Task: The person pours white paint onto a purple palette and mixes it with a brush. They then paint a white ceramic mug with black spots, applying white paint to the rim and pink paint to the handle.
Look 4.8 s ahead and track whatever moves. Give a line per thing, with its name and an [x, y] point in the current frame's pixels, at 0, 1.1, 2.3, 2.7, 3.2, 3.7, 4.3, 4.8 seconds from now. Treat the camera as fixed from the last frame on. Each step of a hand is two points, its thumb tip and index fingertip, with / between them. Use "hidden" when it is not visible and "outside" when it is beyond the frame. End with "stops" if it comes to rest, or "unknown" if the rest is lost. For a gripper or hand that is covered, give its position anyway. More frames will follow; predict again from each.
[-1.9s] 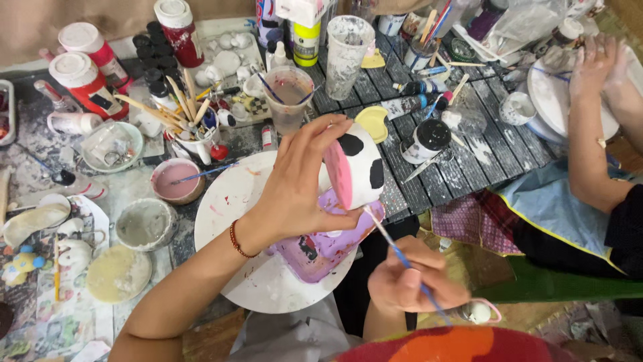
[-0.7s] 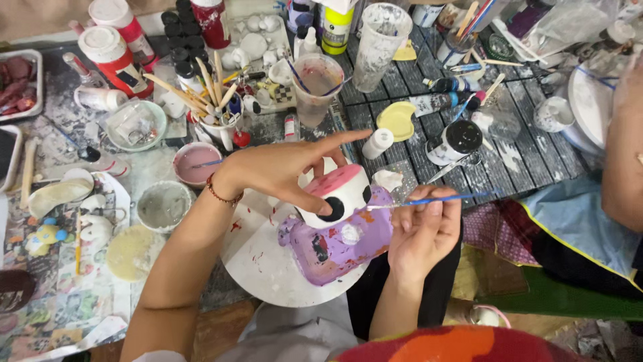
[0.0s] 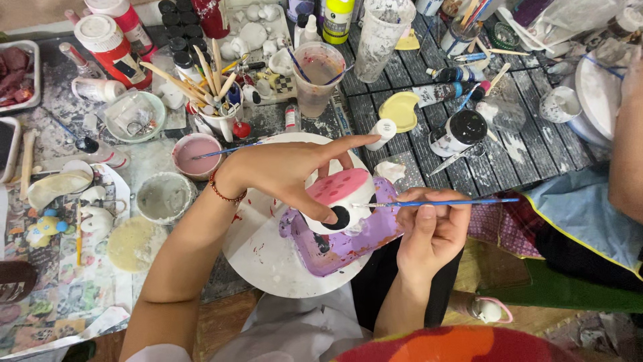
white ceramic mug with black spots and pink patch: [339, 200] [343, 207] [341, 212] stops
thin blue paintbrush with white tip: [438, 203] [443, 204] [445, 217] [458, 209] [447, 226] [448, 249] [441, 254] [446, 259]
left hand: [328, 226]/[376, 137] [327, 235]/[380, 147] [328, 239]/[380, 159] stops
right hand: [427, 206]/[434, 197] [428, 203]/[436, 203] [425, 215]/[436, 211] [445, 206]/[454, 205] [423, 223]/[434, 218] [419, 241]/[440, 234] [418, 246]/[434, 239] [425, 257]/[442, 244]

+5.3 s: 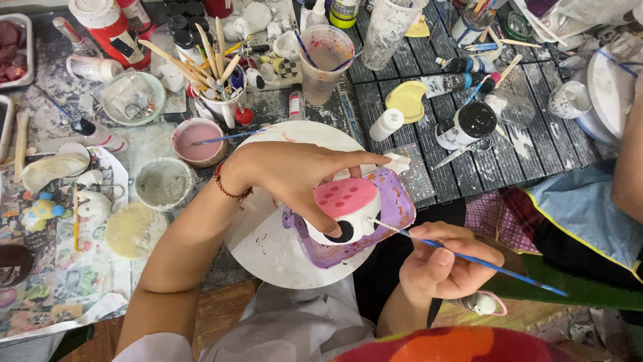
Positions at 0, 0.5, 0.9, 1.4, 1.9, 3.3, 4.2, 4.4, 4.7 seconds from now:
white ceramic mug with black spots and pink patch: [345, 210] [346, 211] [345, 213] [348, 214] [352, 208] [352, 209] [356, 198] [365, 162] [328, 145]
thin blue paintbrush with white tip: [466, 257] [470, 250] [458, 240] [466, 210] [470, 207] [472, 210] [475, 204] [495, 218] [453, 217]
left hand: [329, 238]/[389, 158] [327, 238]/[387, 159] [327, 242]/[390, 164] [322, 242]/[395, 166] [318, 238]/[398, 161] [318, 242]/[401, 169] [328, 241]/[396, 150] [355, 209]/[378, 109] [335, 189]/[297, 86]
right hand: [444, 250]/[459, 241] [445, 241]/[460, 234] [432, 235]/[441, 226] [454, 211]/[457, 206] [454, 209]/[458, 202] [465, 211]/[463, 205] [489, 204]/[482, 199] [499, 219]/[487, 216] [459, 219]/[456, 215]

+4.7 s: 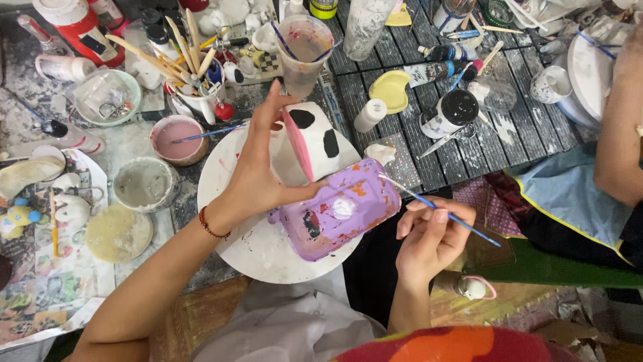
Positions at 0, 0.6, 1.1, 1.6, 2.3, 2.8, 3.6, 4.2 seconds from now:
white ceramic mug with black spots and pink patch: [309, 142] [293, 137] [302, 144] [299, 149] [300, 158] stops
thin blue paintbrush with white tip: [438, 209] [402, 226] [387, 228] [418, 243] [384, 239] [362, 250] stops
left hand: [320, 187]/[274, 83] [308, 176]/[257, 82] [313, 188]/[273, 90] [316, 195]/[275, 101] [313, 192]/[279, 137] [316, 198]/[275, 131] [316, 197]/[269, 128] [315, 201]/[265, 120]
right hand: [444, 211]/[441, 207] [395, 220]/[394, 215] [376, 221]/[379, 218] [412, 239]/[420, 230] [385, 241]/[399, 235] [354, 244]/[370, 239] [353, 244]/[367, 242] [358, 251]/[374, 248]

